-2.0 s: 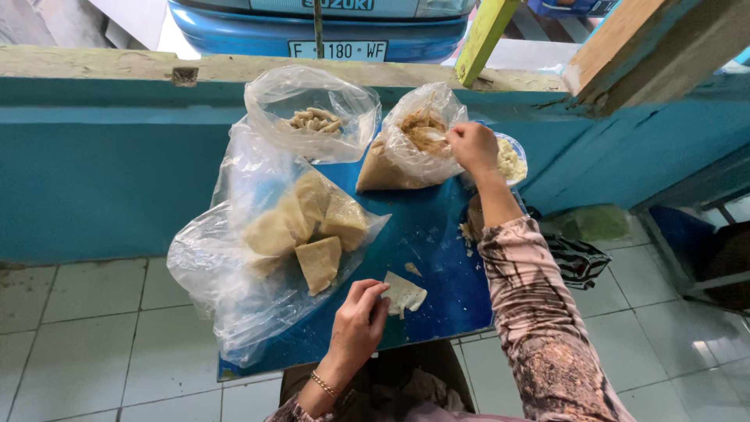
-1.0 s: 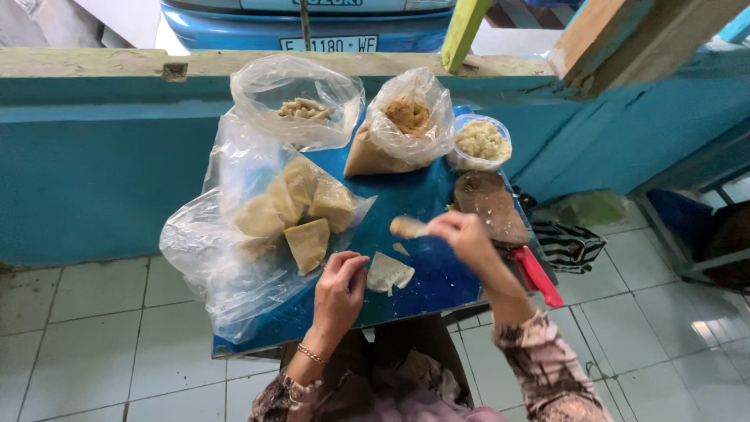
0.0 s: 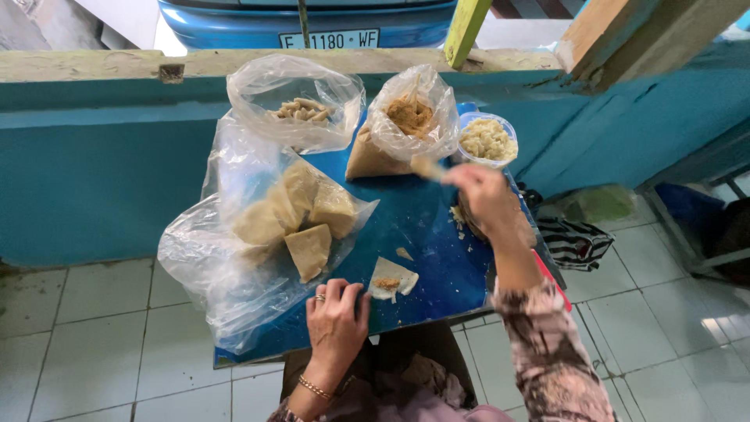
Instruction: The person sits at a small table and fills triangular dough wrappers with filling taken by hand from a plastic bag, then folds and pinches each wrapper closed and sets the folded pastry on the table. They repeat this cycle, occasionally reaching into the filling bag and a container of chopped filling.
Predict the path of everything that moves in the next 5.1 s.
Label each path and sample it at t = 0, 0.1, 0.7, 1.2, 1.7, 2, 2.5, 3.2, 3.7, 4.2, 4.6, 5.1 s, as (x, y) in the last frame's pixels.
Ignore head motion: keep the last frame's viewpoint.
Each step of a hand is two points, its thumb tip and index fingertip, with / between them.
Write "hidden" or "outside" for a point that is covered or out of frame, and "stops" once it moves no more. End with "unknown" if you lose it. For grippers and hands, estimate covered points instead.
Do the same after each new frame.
small white plastic spoon: (429, 169) (437, 125) (412, 124) stops
left hand: (367, 294)/(359, 289) (371, 295)/(360, 289) (375, 287)/(370, 286) (387, 292)/(382, 283) (378, 289)/(383, 286) (383, 289)/(382, 292) (380, 288)/(379, 288) (378, 283)/(378, 281) (382, 288)/(385, 282) (377, 295)/(384, 287) (378, 293)/(383, 286) (384, 289)/(385, 289)
right hand: (457, 178)/(448, 181) (448, 128)/(450, 131) (408, 286)/(418, 275) (401, 291)/(404, 275) (395, 290)/(391, 279) (393, 296)/(396, 290) (396, 299)/(390, 290) (392, 289)/(391, 284) (395, 276)/(395, 274) (492, 159)/(491, 154) (407, 280)/(379, 270) (412, 271)/(394, 274)

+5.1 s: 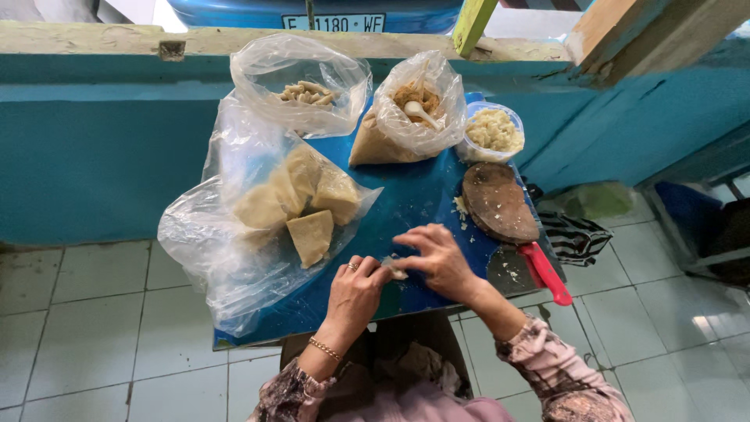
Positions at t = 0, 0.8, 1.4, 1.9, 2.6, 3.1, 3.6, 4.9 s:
thin triangular dough wrapper: (395, 271) (388, 265) (382, 246) (302, 75) hidden hidden hidden hidden
thin triangular dough wrapper: hidden hidden hidden hidden (306, 244) (304, 243) (307, 237) (403, 268)
left hand: (386, 277)/(388, 277) (385, 270)/(385, 273) (317, 249)/(314, 241) (318, 248)/(282, 227) (292, 259)/(283, 247) (318, 279)/(312, 258) (316, 283)/(307, 261) (388, 291)/(387, 284)
right hand: (415, 260)/(396, 262) (393, 278)/(394, 271) (386, 251)/(384, 236) (331, 80)/(323, 59) (319, 256)/(321, 249) (319, 252)/(319, 243) (320, 242)/(321, 234) (485, 156)/(484, 147)

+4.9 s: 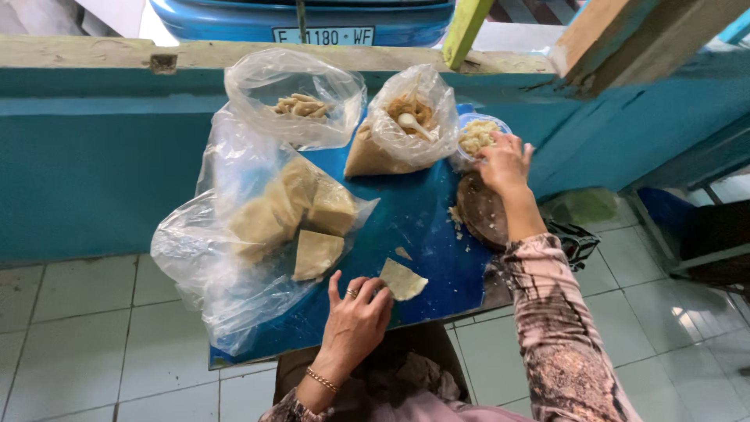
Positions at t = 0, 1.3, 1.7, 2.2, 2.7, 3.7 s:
small white plastic spoon: (411, 123) (411, 123) (409, 121) (416, 120) (437, 123) (418, 276)
left hand: (388, 304)/(386, 296) (381, 300)/(382, 292) (384, 298)/(382, 292) (383, 300)/(381, 294) (388, 300)/(387, 297) (396, 295)/(404, 277)
right hand: (478, 166)/(477, 157) (444, 251)/(421, 254) (415, 125)/(421, 122) (422, 109)/(422, 114) (446, 114)/(449, 119) (432, 274)/(429, 271)

